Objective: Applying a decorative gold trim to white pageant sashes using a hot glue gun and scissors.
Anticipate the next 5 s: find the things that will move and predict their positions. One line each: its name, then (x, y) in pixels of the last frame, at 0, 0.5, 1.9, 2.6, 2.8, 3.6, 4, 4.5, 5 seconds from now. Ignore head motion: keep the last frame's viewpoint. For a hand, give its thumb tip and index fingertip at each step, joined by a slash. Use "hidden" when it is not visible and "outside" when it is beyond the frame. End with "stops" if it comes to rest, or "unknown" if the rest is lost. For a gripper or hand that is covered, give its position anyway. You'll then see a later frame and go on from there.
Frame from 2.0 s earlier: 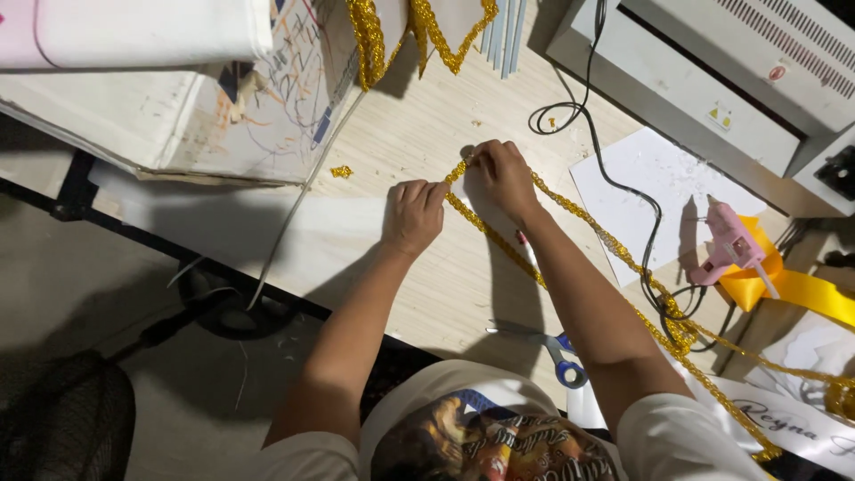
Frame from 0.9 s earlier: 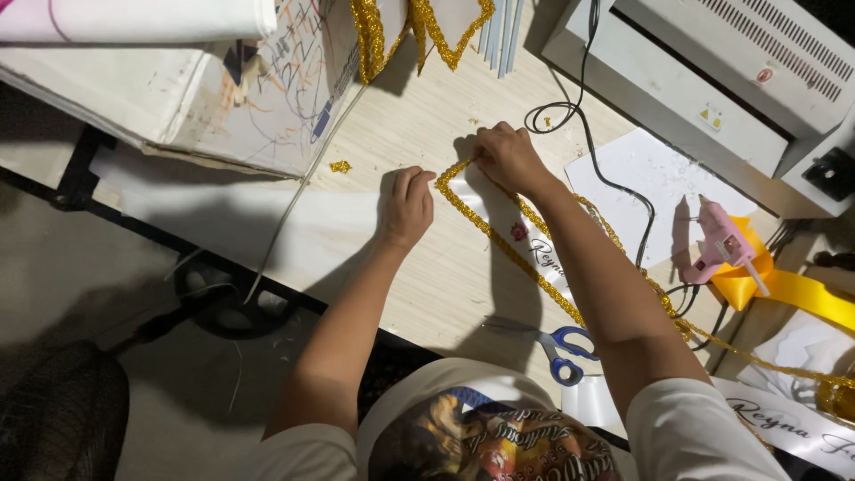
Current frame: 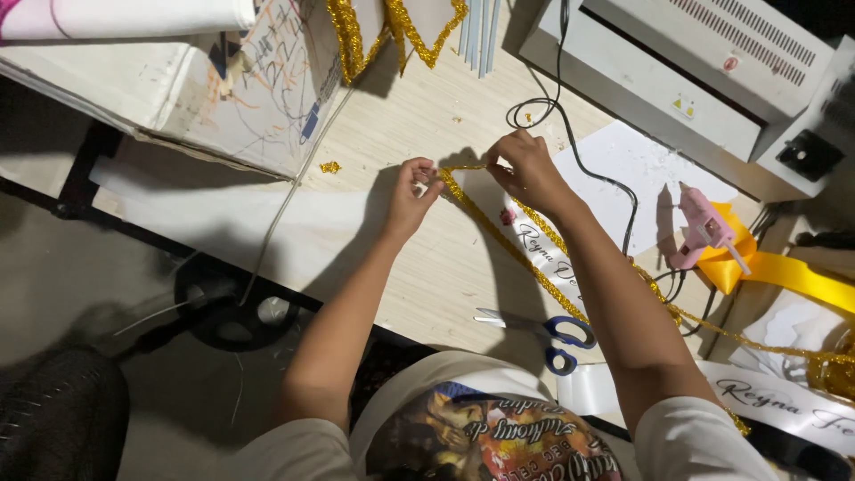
white gold-edged sash reading Reyna De Los Angeles: (561, 271) (594, 292) (613, 319) (612, 318) (607, 315) stops
long strand of gold trim: (644, 277) (702, 322) (611, 237) (721, 338) (718, 335) (714, 335) stops
left hand: (443, 187)/(432, 165) (419, 170)/(414, 152) (444, 182)/(436, 164) (507, 199)/(517, 146) (510, 196)/(513, 141) (500, 178)/(487, 120) (487, 169)/(490, 129) (470, 166)/(471, 146) (513, 193)/(503, 190)
right hand: (491, 172)/(491, 166) (533, 181)/(536, 172) (550, 189)/(544, 170) (537, 182)/(529, 153) (524, 197)/(515, 159) (525, 183)/(523, 139) (528, 180)/(525, 138) (531, 181)/(528, 139) (524, 186)/(518, 146)

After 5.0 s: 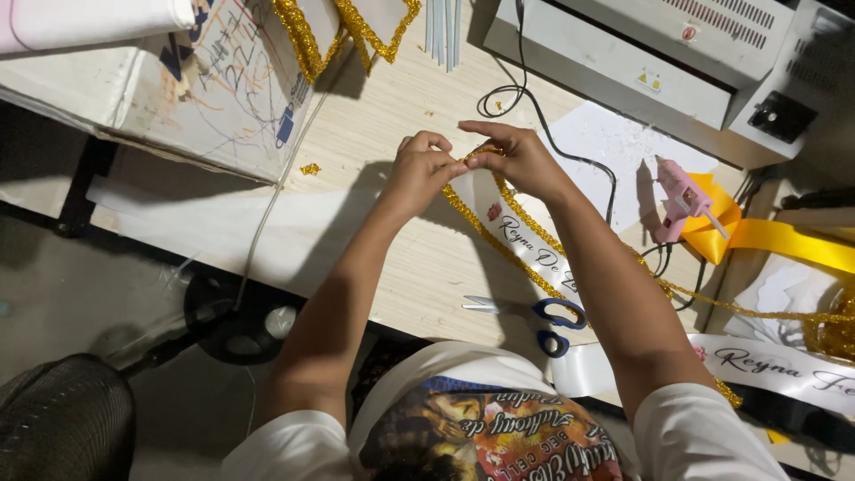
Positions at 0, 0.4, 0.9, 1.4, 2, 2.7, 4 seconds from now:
white gold-edged sash reading Reyna De Los Angeles: (564, 279) (564, 279) (568, 282) (569, 284) (565, 276) (568, 271) (586, 269)
blue-handled scissors: (530, 311) (530, 311) (530, 311) (530, 311) (530, 311) (530, 311) (565, 293)
long strand of gold trim: (665, 286) (664, 286) (523, 167) (538, 191) (548, 207) (541, 203) (607, 225)
left hand: (463, 171)/(456, 170) (460, 173)/(454, 171) (450, 173)/(446, 173) (452, 173)/(455, 174) (472, 161)/(473, 111) (461, 180)/(475, 166) (480, 157)/(501, 119)
right hand: (469, 162)/(460, 124) (475, 157)/(468, 119) (505, 115)/(499, 129) (473, 153)/(474, 153) (478, 143)/(477, 146) (495, 125)/(503, 115) (555, 313)/(553, 295)

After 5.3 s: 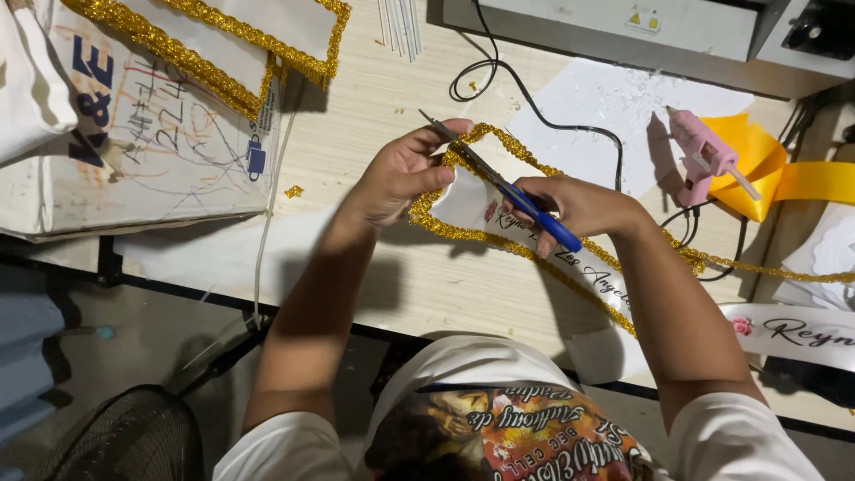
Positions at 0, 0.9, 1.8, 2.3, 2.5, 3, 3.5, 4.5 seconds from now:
blue-handled scissors: (505, 187) (508, 179) (506, 174) (519, 183) (517, 184) (526, 189) (551, 206) (514, 195)
long strand of gold trim: (534, 160) (529, 158) (519, 153) (506, 146) (504, 147) (538, 166) (546, 178) (526, 175)
left hand: (451, 174)/(464, 127) (455, 170)/(472, 125) (455, 168)/(474, 126) (451, 156)/(458, 107) (453, 158)/(459, 105) (451, 179)/(475, 145) (433, 167)/(454, 123) (458, 183)/(479, 135)
right hand: (537, 265)/(509, 215) (542, 255)/(511, 210) (530, 248)/(511, 203) (526, 255)/(513, 199) (532, 254)/(507, 201) (558, 255)/(516, 212) (593, 274)/(554, 234) (549, 264)/(522, 222)

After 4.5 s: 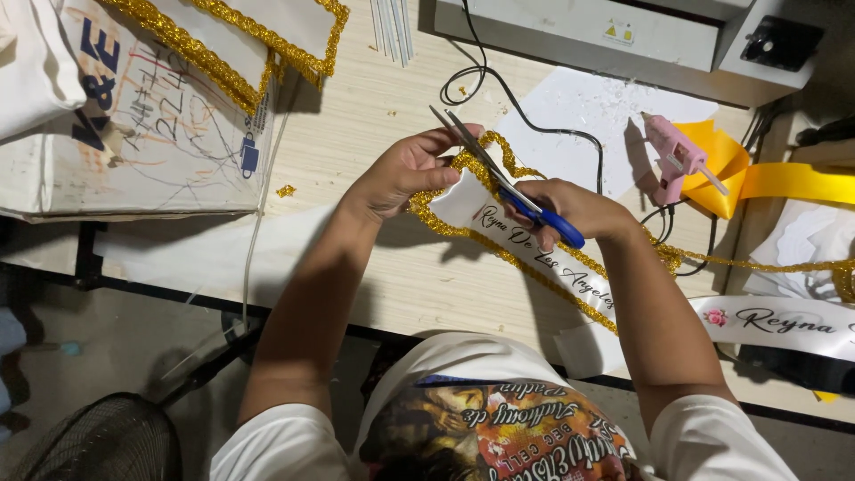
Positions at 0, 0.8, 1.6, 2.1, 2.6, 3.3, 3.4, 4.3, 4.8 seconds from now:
white gold-edged sash reading Reyna De Los Angeles: (541, 259) (539, 254) (538, 254) (532, 250) (539, 226) (542, 221) (541, 221) (539, 219) (541, 228)
blue-handled scissors: (510, 188) (511, 191) (524, 186) (528, 222) (448, 215) stops
long strand of gold trim: (521, 170) (519, 171) (514, 171) (534, 184) (646, 247) stops
left hand: (456, 177)/(475, 132) (458, 181)/(479, 140) (458, 183)/(478, 145) (415, 147)/(416, 91) (433, 78)/(428, 46) (494, 107)/(486, 106) (490, 111)/(481, 108) (444, 108)/(443, 81) (419, 104)/(435, 100)
right hand: (544, 255)/(516, 218) (547, 257)/(517, 219) (552, 248)/(534, 209) (539, 240)/(530, 226) (470, 234)/(462, 212) (494, 103)/(505, 92) (497, 99)/(497, 102) (505, 92)/(504, 98) (519, 79)/(511, 84)

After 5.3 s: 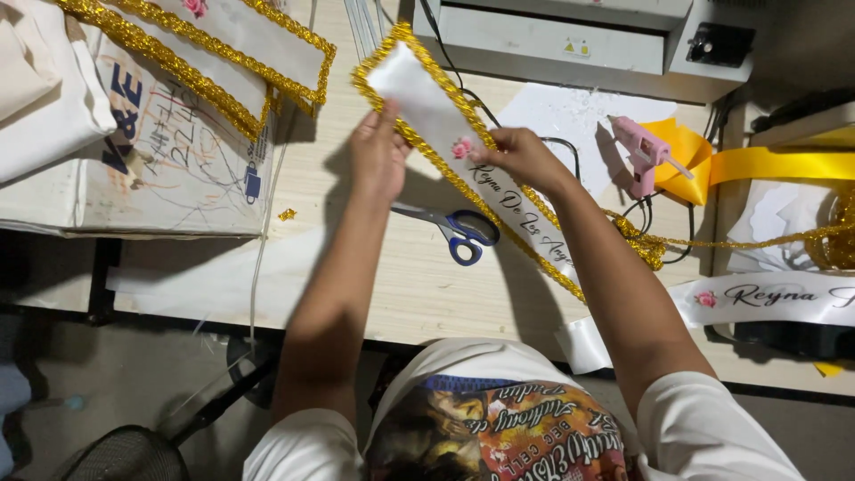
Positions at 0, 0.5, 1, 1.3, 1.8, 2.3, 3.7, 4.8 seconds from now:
white gold-edged sash reading Reyna De Los Angeles: (526, 223) (512, 198) (466, 166) (451, 148) (446, 136) (405, 145) (457, 180) (506, 201)
left hand: (390, 102)/(400, 105) (380, 103)/(386, 91) outside/(282, 11) outside outside (213, 5)/(238, 9) (370, 173)/(390, 133) (510, 214)/(531, 203)
right hand: (470, 153)/(478, 155) (498, 176)/(501, 180) (510, 217)/(516, 215) (542, 226)/(547, 225) (617, 254)/(624, 258) (628, 235)/(633, 239) (643, 242)/(646, 247) (502, 155)/(480, 127)

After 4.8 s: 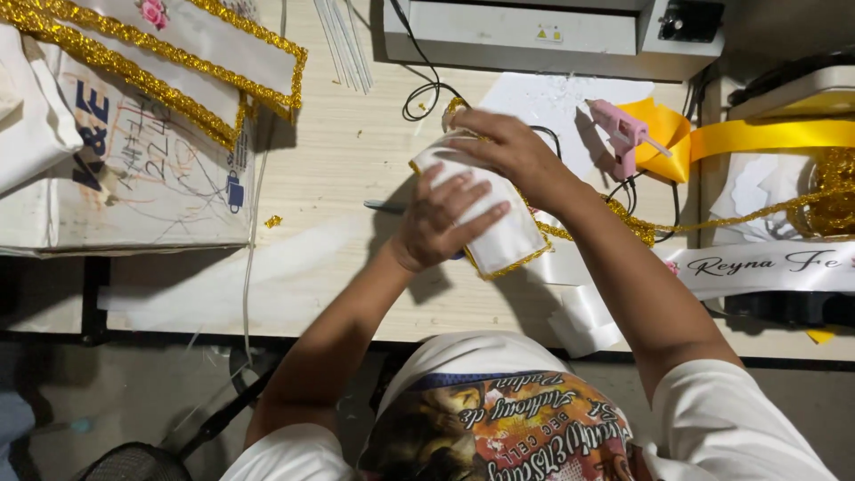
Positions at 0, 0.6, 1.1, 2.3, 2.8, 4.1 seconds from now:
white gold-edged sash reading Reyna De Los Angeles: (484, 207) (493, 128) (588, 133) (456, 211) (456, 209) (488, 215)
left hand: (488, 219)/(506, 207) (465, 165)/(468, 160) (391, 204)/(394, 192) (258, 176)/(260, 176) (252, 163)/(253, 166) (344, 139)/(339, 101)
right hand: (477, 162)/(451, 137) (592, 12)/(585, 15) outside/(842, 62) (650, 224)/(629, 226) (665, 239)/(641, 243) (515, 221)/(505, 208)

